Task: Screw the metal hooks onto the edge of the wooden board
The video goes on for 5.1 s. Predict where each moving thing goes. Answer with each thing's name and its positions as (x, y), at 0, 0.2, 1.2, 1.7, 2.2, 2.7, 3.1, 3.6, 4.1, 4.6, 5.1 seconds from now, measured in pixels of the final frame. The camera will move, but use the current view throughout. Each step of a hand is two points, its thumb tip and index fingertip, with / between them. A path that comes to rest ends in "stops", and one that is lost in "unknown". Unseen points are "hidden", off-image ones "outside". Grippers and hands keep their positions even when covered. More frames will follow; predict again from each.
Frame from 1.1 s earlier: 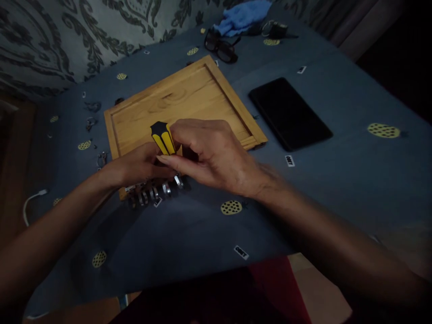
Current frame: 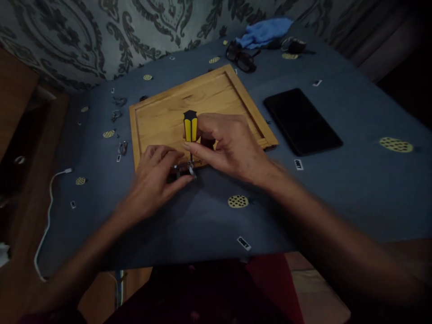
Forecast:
yellow and black screwdriver: (191, 136) (190, 137) (219, 142) (268, 191) (238, 181) (218, 178) (232, 177) stops
small dark screw: hidden hidden hidden hidden hidden (185, 191) (185, 191) hidden hidden hidden (193, 165)
left hand: (191, 174)/(186, 159) (197, 179)/(187, 161) (197, 178)/(185, 168) stops
right hand: (178, 142)/(199, 147) (177, 145)/(198, 149) (194, 149)/(199, 143) (255, 199)/(259, 190) (243, 187)/(235, 176) (220, 180)/(214, 174) (234, 182)/(225, 172) (186, 202)/(188, 199) (197, 202)/(193, 207) (193, 202)/(190, 210) (191, 166)/(189, 167)

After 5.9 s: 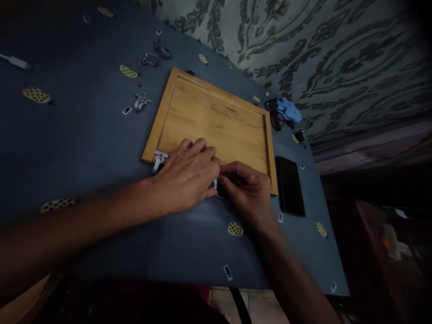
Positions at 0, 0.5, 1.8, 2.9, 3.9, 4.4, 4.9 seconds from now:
yellow and black screwdriver: hidden hidden (243, 207) (355, 163) (294, 171) (303, 175) (294, 153)
right hand: (216, 174)/(214, 175) (217, 177)/(212, 180) (247, 211)/(251, 214) (419, 145)/(395, 162) (324, 160)/(308, 160) (341, 169)/(317, 170) (299, 152)/(297, 170)

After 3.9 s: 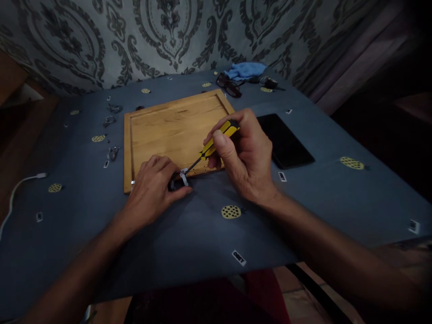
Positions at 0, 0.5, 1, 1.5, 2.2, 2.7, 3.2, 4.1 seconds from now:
yellow and black screwdriver: (211, 146) (208, 149) (181, 142) (169, 147) (170, 148) (176, 150) (180, 149) (170, 151)
right hand: (207, 132)/(209, 134) (204, 137)/(210, 141) (164, 146)/(188, 152) (154, 158)/(165, 155) (157, 161)/(169, 161) (160, 167)/(177, 160) (163, 169)/(178, 157) (163, 174)/(179, 157)

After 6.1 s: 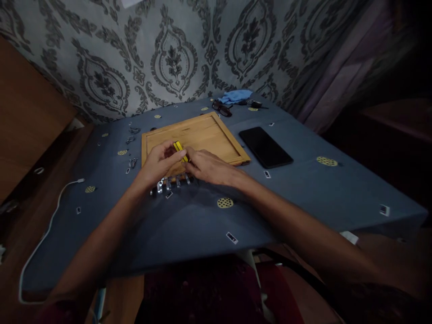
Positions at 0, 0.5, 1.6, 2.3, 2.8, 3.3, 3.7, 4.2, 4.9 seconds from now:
yellow and black screwdriver: (182, 153) (146, 144) (180, 176) (179, 177) (178, 174) (169, 138) (178, 144) (181, 148) (181, 147)
left hand: (190, 151)/(185, 151) (145, 121)/(145, 132) (190, 181)/(179, 176) (187, 181)/(178, 176) (188, 179)/(176, 176) (175, 123)/(177, 125) (179, 135)/(181, 129) (184, 140)/(182, 137) (183, 137)/(182, 132)
right hand: (184, 164)/(182, 160) (189, 168)/(184, 162) (192, 167)/(185, 164) (195, 180)/(183, 168) (195, 181)/(183, 166) (195, 184)/(183, 166) stops

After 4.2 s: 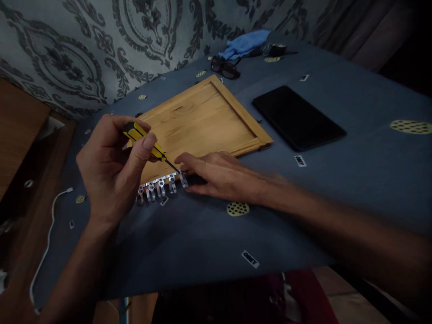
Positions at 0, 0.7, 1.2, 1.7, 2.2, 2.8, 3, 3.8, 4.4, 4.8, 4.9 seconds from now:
yellow and black screwdriver: (154, 149) (154, 147) (156, 147) (149, 143) (152, 144) (155, 150) stops
left hand: (155, 134)/(151, 130) (151, 130)/(150, 122) (155, 130)/(150, 124) (147, 128)/(148, 120) (157, 130)/(153, 127) (164, 145)/(157, 126) (157, 146)/(159, 125) (163, 147)/(157, 121) (165, 147)/(152, 126) (162, 150)/(153, 127) (165, 149)/(151, 133)

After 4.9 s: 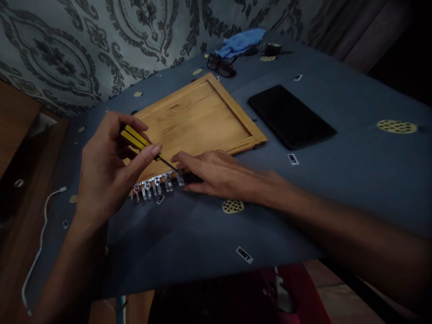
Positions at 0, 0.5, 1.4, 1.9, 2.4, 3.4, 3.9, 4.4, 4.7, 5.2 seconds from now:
yellow and black screwdriver: (147, 148) (147, 149) (146, 151) (146, 152) (146, 152) (146, 152) (137, 145) (145, 148) stops
left hand: (161, 148)/(146, 131) (163, 148)/(146, 123) (161, 153)/(152, 126) (159, 154)/(150, 124) (164, 154)/(151, 124) (169, 153)/(148, 122) (156, 142)/(139, 122) (160, 149)/(146, 124) (163, 151)/(150, 122) (167, 154)/(150, 125)

